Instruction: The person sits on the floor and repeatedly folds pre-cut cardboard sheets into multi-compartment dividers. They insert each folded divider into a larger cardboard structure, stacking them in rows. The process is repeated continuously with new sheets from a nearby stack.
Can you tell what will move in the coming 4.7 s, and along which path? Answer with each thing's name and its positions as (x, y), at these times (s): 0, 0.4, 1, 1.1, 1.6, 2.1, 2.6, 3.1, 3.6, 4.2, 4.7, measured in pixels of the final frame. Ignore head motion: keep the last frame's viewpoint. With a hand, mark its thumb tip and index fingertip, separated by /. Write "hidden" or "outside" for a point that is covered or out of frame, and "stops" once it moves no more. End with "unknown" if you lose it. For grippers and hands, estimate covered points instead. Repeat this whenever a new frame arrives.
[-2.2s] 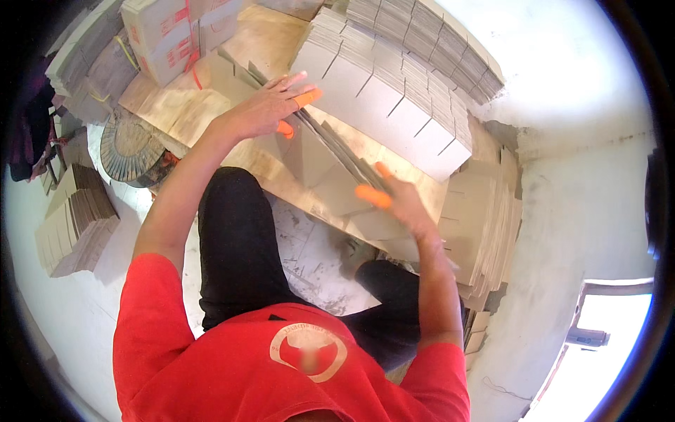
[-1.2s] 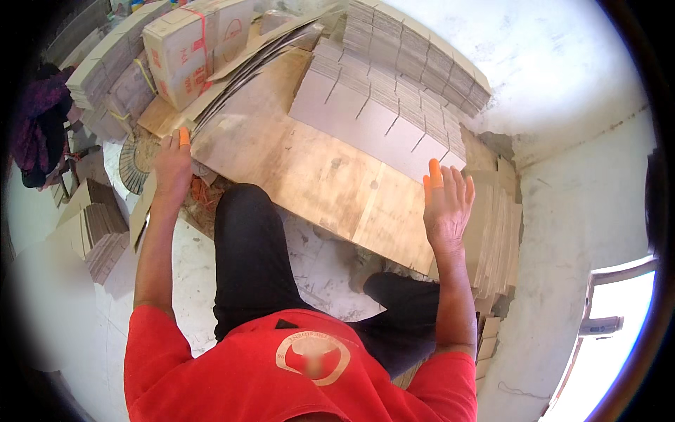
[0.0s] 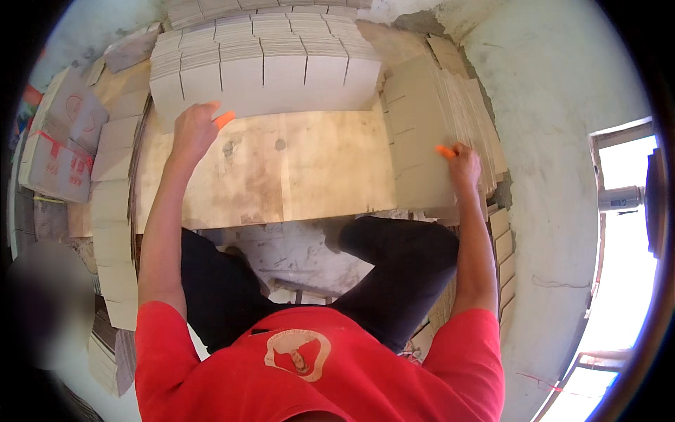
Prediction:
short slotted cardboard sheet: (422, 129) (460, 77) (400, 71) (400, 70) (406, 71) (392, 80) (373, 78) (383, 77) (377, 76) stops
long slotted cardboard strip: (264, 87) (264, 87) (252, 93) (251, 93) (247, 91) (256, 117) (260, 125) (301, 140) (314, 151) (309, 155) (304, 159)
long slotted cardboard strip: hidden hidden hidden hidden hidden (263, 81) (263, 81) (263, 81) (251, 86) (258, 95) (284, 97)
left hand: (229, 117)/(214, 114) (300, 77)/(295, 55) (315, 74)/(314, 65) (316, 73)/(314, 69) (313, 72)/(320, 63) (315, 103)/(318, 101) (332, 110)/(334, 112) (359, 112)/(337, 92) (308, 67)/(313, 58) (324, 70)/(327, 65) (362, 74)/(340, 62)
right hand: (445, 147)/(456, 154) (466, 114)/(471, 119) (421, 96)/(431, 98) (422, 97)/(431, 97) (426, 96)/(435, 97) (416, 99)/(426, 95) (390, 118)/(401, 87) (394, 127)/(407, 100) (392, 132)/(406, 96) (396, 134)/(403, 95) (392, 146)/(399, 108)

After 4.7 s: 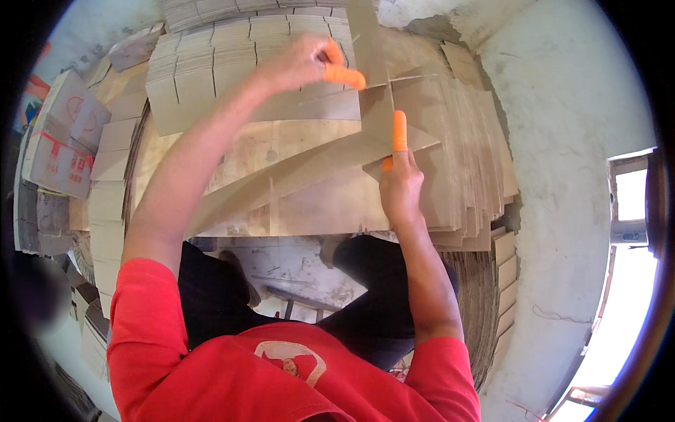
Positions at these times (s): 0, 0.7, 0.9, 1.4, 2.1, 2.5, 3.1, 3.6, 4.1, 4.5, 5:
short slotted cardboard sheet: (376, 84) (373, 91) (374, 90) (370, 92) (362, 122) (355, 145) (347, 164) (352, 177) stops
long slotted cardboard strip: (295, 172) (303, 177) (302, 178) (303, 179) (278, 215) (268, 228) (268, 234) (264, 226) (264, 226) (264, 226) (253, 225)
long slotted cardboard strip: (269, 108) (298, 124) (296, 125) (297, 126) (262, 168) (257, 194) (256, 199) (235, 207) stops
long slotted cardboard strip: (241, 74) (244, 87) (246, 86) (241, 87) (240, 99) (240, 133) (242, 139) (237, 141) stops
short slotted cardboard sheet: hidden hidden hidden hidden hidden hidden hidden (416, 149) (425, 151) (431, 151) (360, 170)
left hand: (355, 83)/(333, 69) (308, 69)/(310, 57) (309, 68)/(311, 61) (309, 59)/(312, 55) (308, 74)/(310, 69) (306, 106)/(302, 100) (299, 125)/(300, 117) (226, 141)/(227, 108) (179, 149)/(169, 117) (244, 224)/(229, 184) (240, 226)/(227, 217)
right hand: (389, 164)/(398, 122) (394, 174)/(402, 131) (395, 176)/(403, 132) (396, 177)/(401, 135) (383, 208)/(387, 170) (375, 219)/(374, 200) (376, 230)/(371, 205) (425, 187)/(446, 168) (452, 175)/(467, 175) (470, 170)/(474, 165) (402, 226)/(438, 169)

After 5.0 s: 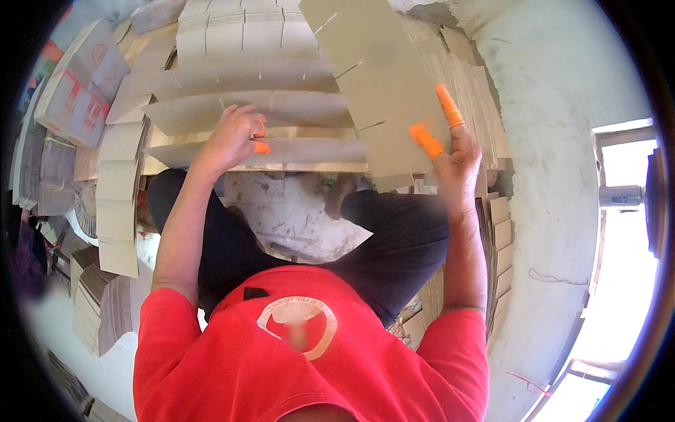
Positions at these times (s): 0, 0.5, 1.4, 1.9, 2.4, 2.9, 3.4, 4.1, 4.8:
long slotted cardboard strip: (276, 151) (273, 154) (269, 149) (269, 149) (271, 148) (271, 151) (265, 152) (275, 150) (261, 154)
short slotted cardboard sheet: (382, 90) (357, 94) (340, 99) (333, 95) (333, 92) (334, 97) (320, 106) stops
short slotted cardboard sheet: hidden hidden hidden hidden hidden hidden (416, 113) (422, 109) (337, 76)
left hand: (264, 153)/(252, 144) (271, 148)/(256, 142) (267, 61)/(261, 61) (278, 57)/(273, 50) (302, 138)/(301, 139) (298, 139)/(301, 140) (310, 148)/(303, 143) (295, 122)/(289, 91) (257, 150)/(257, 140)
right hand: (416, 134)/(442, 90) (390, 142)/(410, 97) (377, 143)/(384, 95) (368, 144)/(372, 95) (360, 149)/(367, 100) (361, 156)/(367, 110) (346, 172)/(350, 129) (445, 138)/(454, 129) (390, 114)/(404, 77)

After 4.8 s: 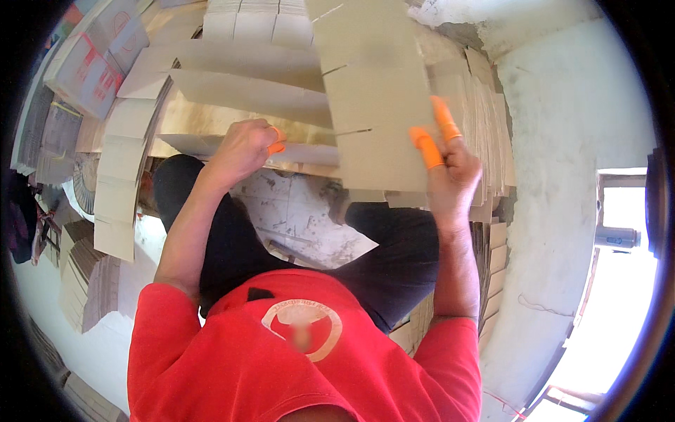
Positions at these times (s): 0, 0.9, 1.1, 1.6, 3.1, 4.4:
long slotted cardboard strip: (283, 153) (276, 145) (273, 142) (275, 143) (293, 148) (264, 140)
short slotted cardboard sheet: (378, 90) (333, 98) (324, 98) (306, 103) (305, 111) (305, 111)
short slotted cardboard sheet: hidden hidden hidden (441, 132) (501, 86) (263, 92)
left hand: (278, 148)/(279, 138) (282, 141)/(281, 135) (281, 138)/(279, 135) (283, 136)/(283, 134) (242, 140)/(240, 114) (238, 129)/(236, 121)
right hand: (423, 136)/(442, 103) (353, 140)/(382, 90) (351, 138)/(364, 89) (330, 154)/(325, 127) (502, 125)/(513, 126) (279, 107)/(278, 72)

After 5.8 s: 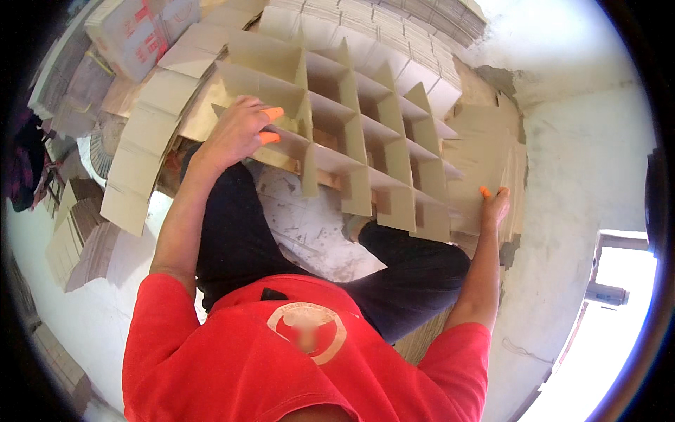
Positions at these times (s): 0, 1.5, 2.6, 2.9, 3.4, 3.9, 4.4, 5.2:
long slotted cardboard strip: (325, 158) (246, 137) (245, 130) (243, 126) (284, 156) (278, 149) stops
long slotted cardboard strip: (329, 72) (329, 72) (329, 72) (329, 72) (329, 72) (329, 72) (297, 62) (269, 49)
short slotted cardboard sheet: (477, 169) (245, 85) (255, 86) (257, 82) (253, 102) (258, 112) (258, 112) (255, 103)
left hand: (271, 138)/(279, 111) (244, 117)/(244, 107) (248, 117)/(248, 108) (249, 115)/(249, 107) (247, 127)/(249, 115) (254, 92)/(250, 78) (287, 55)/(292, 49) (253, 37)/(257, 23)
right hand: (482, 189)/(499, 189) (284, 72)/(288, 29) (271, 88)/(276, 57) (273, 88)/(280, 71) (270, 110)/(271, 103) (310, 69)/(330, 74) (306, 79)/(316, 76) (265, 52)/(290, 58)

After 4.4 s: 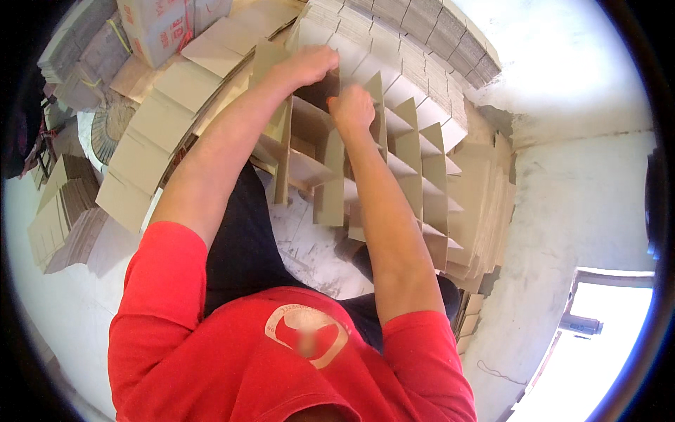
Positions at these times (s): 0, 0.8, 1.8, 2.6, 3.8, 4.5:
long slotted cardboard strip: (322, 174) (322, 174) (322, 174) (339, 175) (181, 73) (214, 61)
long slotted cardboard strip: (325, 82) (303, 64) (297, 65) hidden hidden hidden
left hand: (318, 73)/(324, 69) (290, 48)/(296, 35) (290, 55)/(296, 44) (293, 111)/(342, 86) (183, 106)/(187, 90) (389, 98)/(392, 72)
right hand: (333, 102)/(343, 100) (305, 69)/(326, 79) (291, 78)/(301, 78) (378, 213)/(385, 187) (466, 221)/(487, 215) (483, 223)/(485, 233)

